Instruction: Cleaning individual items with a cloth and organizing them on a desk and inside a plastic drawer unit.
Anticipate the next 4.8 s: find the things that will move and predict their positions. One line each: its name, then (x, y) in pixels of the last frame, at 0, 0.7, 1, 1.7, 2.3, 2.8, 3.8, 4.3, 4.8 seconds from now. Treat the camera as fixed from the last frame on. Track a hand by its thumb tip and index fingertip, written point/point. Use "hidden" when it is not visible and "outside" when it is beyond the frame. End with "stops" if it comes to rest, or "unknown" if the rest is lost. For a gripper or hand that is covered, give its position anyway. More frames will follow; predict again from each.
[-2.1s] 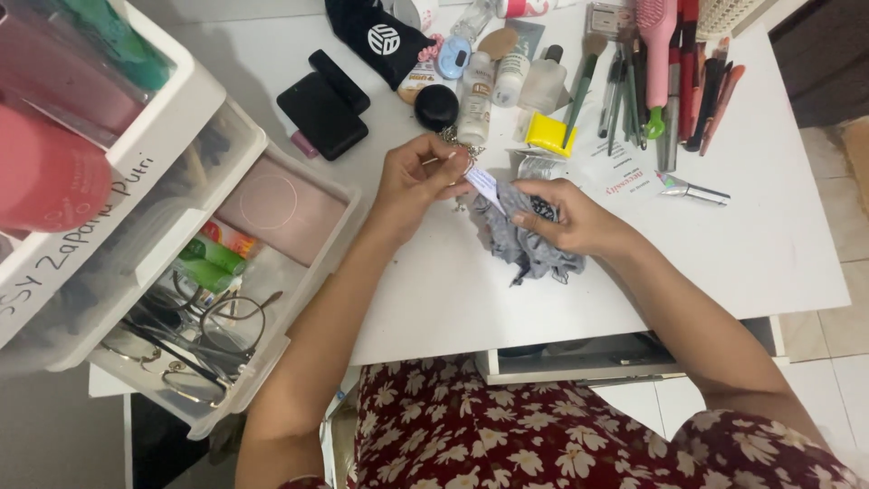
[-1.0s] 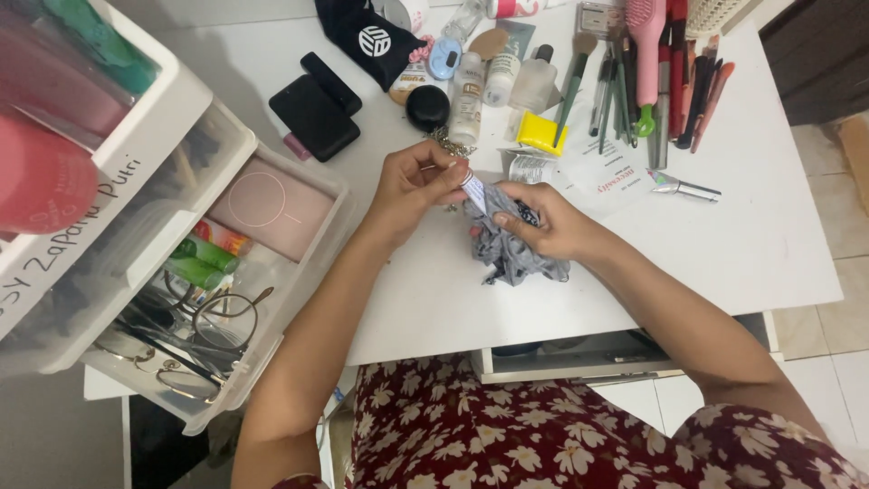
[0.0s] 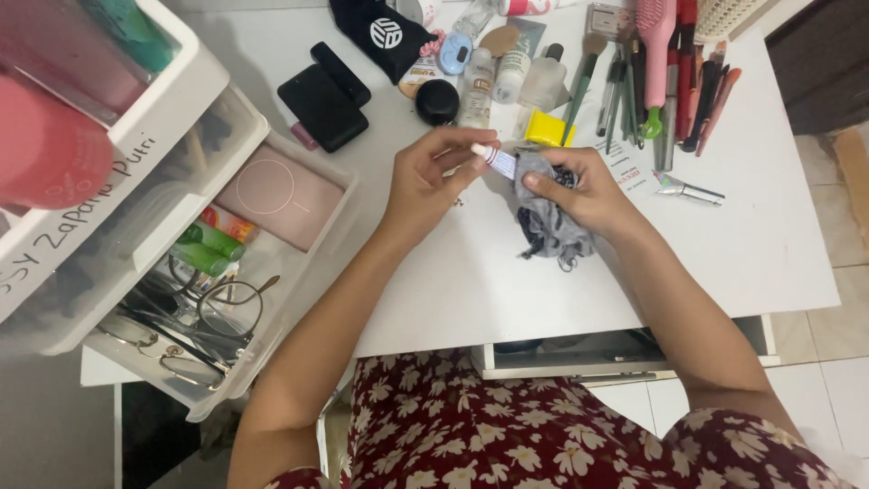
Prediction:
grey cloth with dark patterned patch: (550, 217) (542, 232) (547, 236) (536, 241) (541, 242) (565, 201) (574, 160) (564, 149) (523, 181)
small lavender tube with white cap: (501, 162) (505, 191) (500, 187) (507, 189) (491, 185) (512, 143) (483, 184) stops
white printed card with gold markings: (421, 72) (421, 72) (421, 72) (421, 72) (421, 72) (421, 72) outside (519, 131) (484, 187)
left hand: (485, 162)/(488, 141) (493, 179)/(489, 173) (487, 174)/(482, 168) (495, 181)/(487, 179) (474, 170)/(465, 165) (450, 76)/(448, 75) (449, 28)/(439, 3) (510, 158)/(511, 111) (494, 203)/(492, 163)
right hand: (526, 183)/(520, 176) (514, 194)/(511, 200) (512, 216)/(505, 200) (518, 193)/(511, 206) (506, 203)/(500, 202) (528, 153)/(545, 150) (554, 135)/(567, 105) (582, 116)/(596, 107) (522, 165)/(529, 127)

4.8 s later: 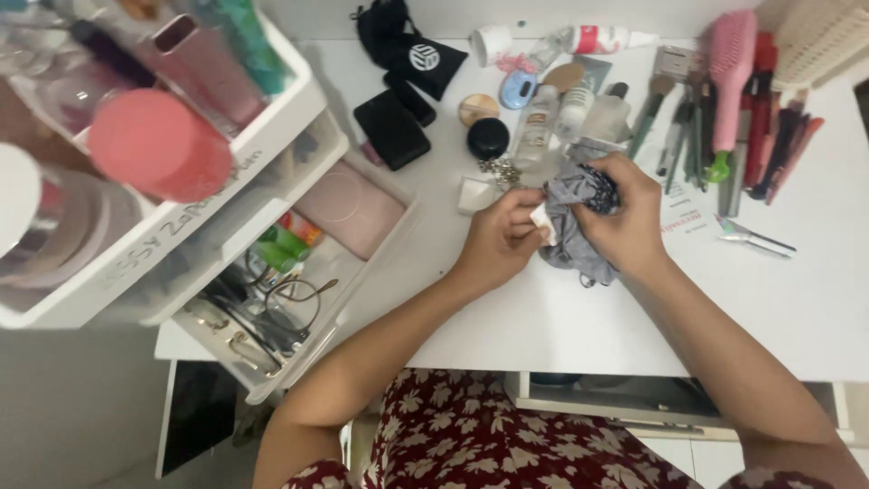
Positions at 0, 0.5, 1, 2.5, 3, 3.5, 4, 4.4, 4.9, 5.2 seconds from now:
grey cloth with dark patterned patch: (578, 217) (587, 237) (609, 228) (599, 245) (585, 256) (594, 251) (579, 254) (597, 249) (588, 256) (602, 254)
white printed card with gold markings: (546, 215) (573, 201) (570, 194) (572, 231) (579, 210) (569, 227) (579, 195) (570, 228) (558, 232) (562, 225)
left hand: (547, 234)/(550, 197) (548, 234)/(557, 201) (538, 225)/(542, 199) (554, 252)/(573, 244) (543, 240)/(567, 240) (547, 252)/(567, 238) (557, 268)/(573, 231) (544, 244)/(564, 237) (540, 244)/(554, 238) (536, 241)/(552, 231)
right hand: (579, 202)/(590, 168) (576, 234)/(582, 174) (616, 185)/(618, 164) (585, 202)/(586, 205) (561, 244)/(580, 197) (593, 205)/(594, 192) (555, 242)/(586, 176) (594, 216)/(594, 205) (566, 239)/(578, 206) (609, 229)/(587, 197)

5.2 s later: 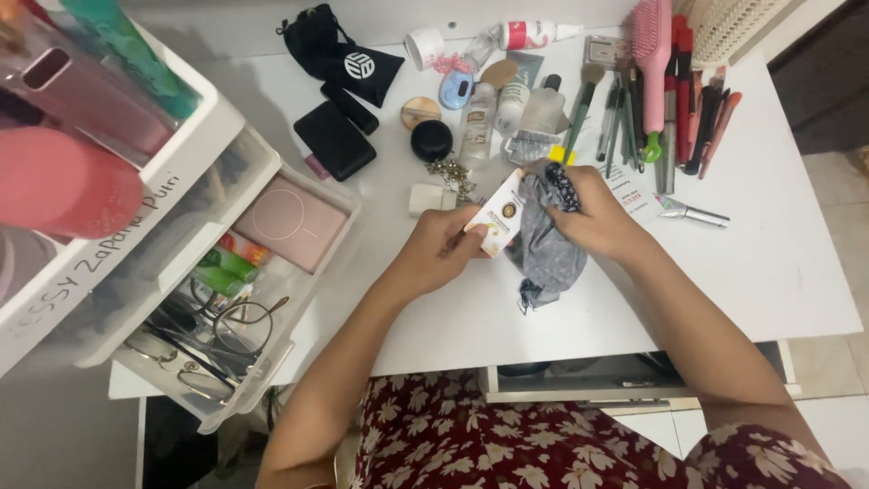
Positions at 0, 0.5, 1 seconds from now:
grey cloth with dark patterned patch: (550, 234) (527, 240) (375, 300)
white printed card with gold markings: (498, 215) (465, 220) (255, 335)
left hand: (485, 231)/(499, 218) (435, 233)/(449, 202) (236, 405)/(240, 396)
right hand: (553, 208)/(527, 179) (510, 206)/(480, 191) (355, 269)/(282, 292)

